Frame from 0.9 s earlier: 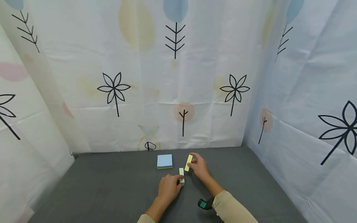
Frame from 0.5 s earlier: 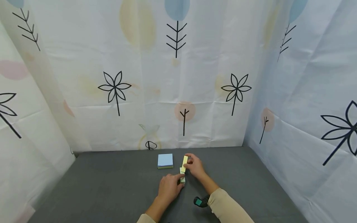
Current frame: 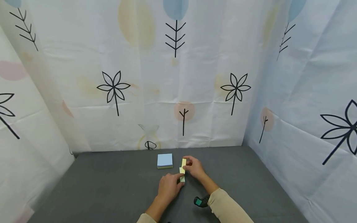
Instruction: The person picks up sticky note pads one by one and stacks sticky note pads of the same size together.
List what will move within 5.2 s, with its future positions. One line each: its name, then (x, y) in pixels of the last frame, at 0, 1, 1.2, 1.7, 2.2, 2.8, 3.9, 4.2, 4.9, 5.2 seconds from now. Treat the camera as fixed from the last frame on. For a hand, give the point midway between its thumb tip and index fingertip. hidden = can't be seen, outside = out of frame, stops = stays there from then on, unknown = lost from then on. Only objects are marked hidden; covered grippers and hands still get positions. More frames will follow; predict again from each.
narrow yellow sticky note pad: (184, 166) (182, 170) (182, 172) stops
left hand: (183, 181) (183, 181) (183, 181) (183, 181) (183, 181) (181, 181) (179, 183) (178, 183) (178, 187) (179, 190)
right hand: (182, 164) (181, 167) (180, 168) (180, 169) (180, 169) (185, 171) (183, 182) (183, 181) (185, 186) (184, 189)

